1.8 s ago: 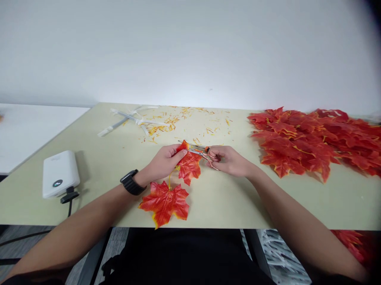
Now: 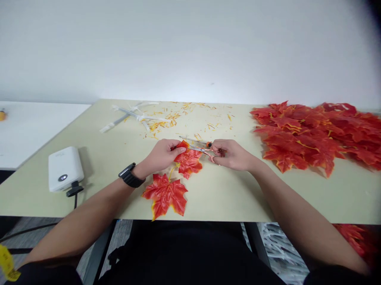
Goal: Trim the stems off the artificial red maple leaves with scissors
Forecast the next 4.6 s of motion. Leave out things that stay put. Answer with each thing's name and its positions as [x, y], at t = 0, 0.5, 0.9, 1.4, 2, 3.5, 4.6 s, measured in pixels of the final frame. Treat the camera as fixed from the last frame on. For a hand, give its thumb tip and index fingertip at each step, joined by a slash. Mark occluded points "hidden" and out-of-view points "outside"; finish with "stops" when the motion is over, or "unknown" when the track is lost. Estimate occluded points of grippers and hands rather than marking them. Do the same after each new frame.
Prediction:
left hand: [186, 148]/[182, 156] [184, 147]/[176, 156] [182, 145]/[180, 148] stops

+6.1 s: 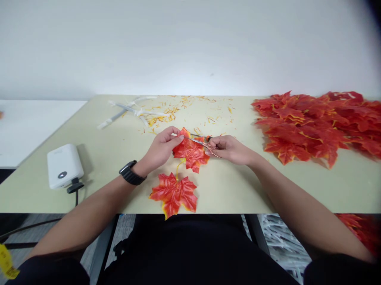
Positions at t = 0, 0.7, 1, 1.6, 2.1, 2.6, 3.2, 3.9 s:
red artificial maple leaf sprig with two leaves: [178, 179] [188, 182] stops
left hand: [186, 137]/[181, 139] [193, 144]/[192, 146] [193, 143]/[192, 147] [192, 143]/[193, 145] [192, 142]/[192, 145] [192, 141]/[191, 145] [192, 142]/[189, 147] [189, 136]/[188, 145]
right hand: [206, 153]/[220, 153] [204, 153]/[217, 154] [203, 154]/[216, 154] [205, 156]/[217, 154] [201, 155]/[215, 155] [200, 155]/[213, 157] [199, 155]/[210, 158] [197, 153]/[213, 157]

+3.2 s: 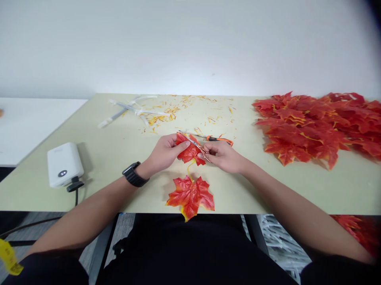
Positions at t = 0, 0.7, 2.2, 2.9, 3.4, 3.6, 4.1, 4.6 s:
red artificial maple leaf sprig with two leaves: [191, 180] [190, 180] [184, 184] [183, 185] [186, 176] [187, 174] [193, 172] [194, 170]
metal scissors with rose-gold handles: [199, 147] [199, 146] [199, 149] [199, 148] [210, 130] [211, 130] [209, 130] [212, 128]
left hand: [193, 142]/[189, 147] [190, 136]/[188, 145] [191, 142]/[186, 149] [192, 142]/[185, 150] [187, 133]/[182, 144] [186, 132]/[183, 142] [187, 136]/[186, 140] [187, 137]/[186, 135]
right hand: [199, 155]/[210, 158] [198, 153]/[213, 157] [197, 157]/[213, 157] [197, 155]/[213, 157] [206, 136]/[215, 145] [206, 136]/[215, 144] [205, 141]/[215, 145] [207, 139]/[218, 143]

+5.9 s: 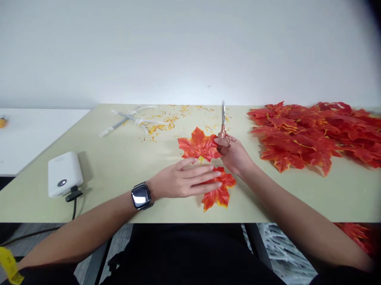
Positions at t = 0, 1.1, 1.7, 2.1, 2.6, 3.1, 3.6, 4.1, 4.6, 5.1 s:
red artificial maple leaf sprig with two leaves: [205, 162] [130, 122] [175, 149] [181, 158] [180, 167] [177, 175] [177, 184] stops
metal scissors with rose-gold handles: [223, 128] [226, 126] [221, 128] [216, 130] [213, 133] [209, 137] [204, 142] [215, 129] [199, 149] [198, 152]
left hand: [200, 182]/[223, 190] [138, 111]/[136, 121] [174, 136]/[171, 141] [184, 142]/[180, 146] [184, 142]/[181, 145] [184, 144]/[181, 141] [185, 145]/[181, 137] [187, 149]/[186, 153] [186, 145]/[183, 153] [185, 144]/[182, 152]
right hand: [213, 140]/[223, 143] [217, 136]/[222, 141] [213, 134]/[213, 142] [209, 138]/[209, 145] [206, 143]/[207, 148] [203, 146]/[205, 152] [199, 151]/[201, 156] [209, 141]/[216, 148] [199, 158]/[213, 159] [198, 160]/[212, 161]

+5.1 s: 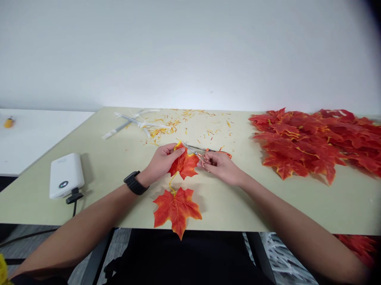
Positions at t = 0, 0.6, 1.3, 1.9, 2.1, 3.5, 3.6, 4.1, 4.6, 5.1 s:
red artificial maple leaf sprig with two leaves: [177, 191] [177, 192] [176, 191] [180, 188] [185, 190] [208, 184] [210, 184] [220, 173] [210, 168] [213, 176]
metal scissors with rose-gold handles: [199, 157] [200, 159] [199, 159] [208, 144] [206, 147] [214, 140] [212, 142] [205, 147] [215, 137] [213, 141]
left hand: [187, 148]/[183, 156] [188, 149]/[186, 155] [187, 149]/[186, 153] [187, 147]/[185, 154] [188, 148]/[186, 155] [198, 165]/[199, 157] [199, 169]/[200, 149] [197, 159]/[197, 158] [186, 149]/[181, 154] [190, 151]/[189, 147]
right hand: [199, 165]/[213, 166] [199, 163]/[211, 168] [200, 164]/[211, 169] [203, 150]/[210, 159] [201, 156]/[210, 161] [206, 153]/[215, 155] [206, 153]/[215, 156] [202, 159]/[208, 159] [209, 145]/[210, 149] [206, 153]/[214, 155]

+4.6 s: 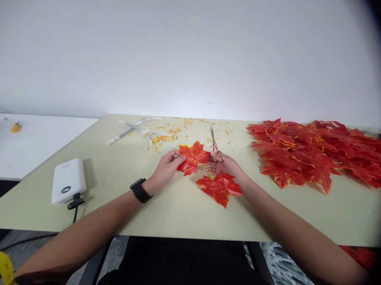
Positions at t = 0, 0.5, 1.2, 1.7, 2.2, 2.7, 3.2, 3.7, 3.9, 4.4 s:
red artificial maple leaf sprig with two leaves: [210, 176] [213, 183] [207, 195] [203, 191] [202, 190] [202, 192] [202, 192] [202, 192] [202, 192] [204, 198]
metal scissors with rose-gold handles: [214, 146] [212, 150] [200, 159] [198, 160] [198, 163] [199, 165] [199, 166] [200, 167] [200, 167] [202, 159]
left hand: [187, 157]/[181, 161] [190, 158]/[189, 155] [193, 160]/[193, 161] [190, 156]/[188, 161] [189, 156]/[187, 161] [189, 157]/[189, 161] [189, 157]/[188, 162] [189, 157]/[188, 162] [190, 157]/[189, 162] [194, 161]/[194, 161]
right hand: [209, 153]/[210, 156] [206, 161]/[214, 162] [200, 167]/[211, 171] [200, 169]/[212, 172] [201, 170]/[212, 173] [200, 172]/[212, 174] [198, 172]/[212, 174] [198, 173]/[212, 175] [198, 173]/[211, 177] [198, 169]/[209, 170]

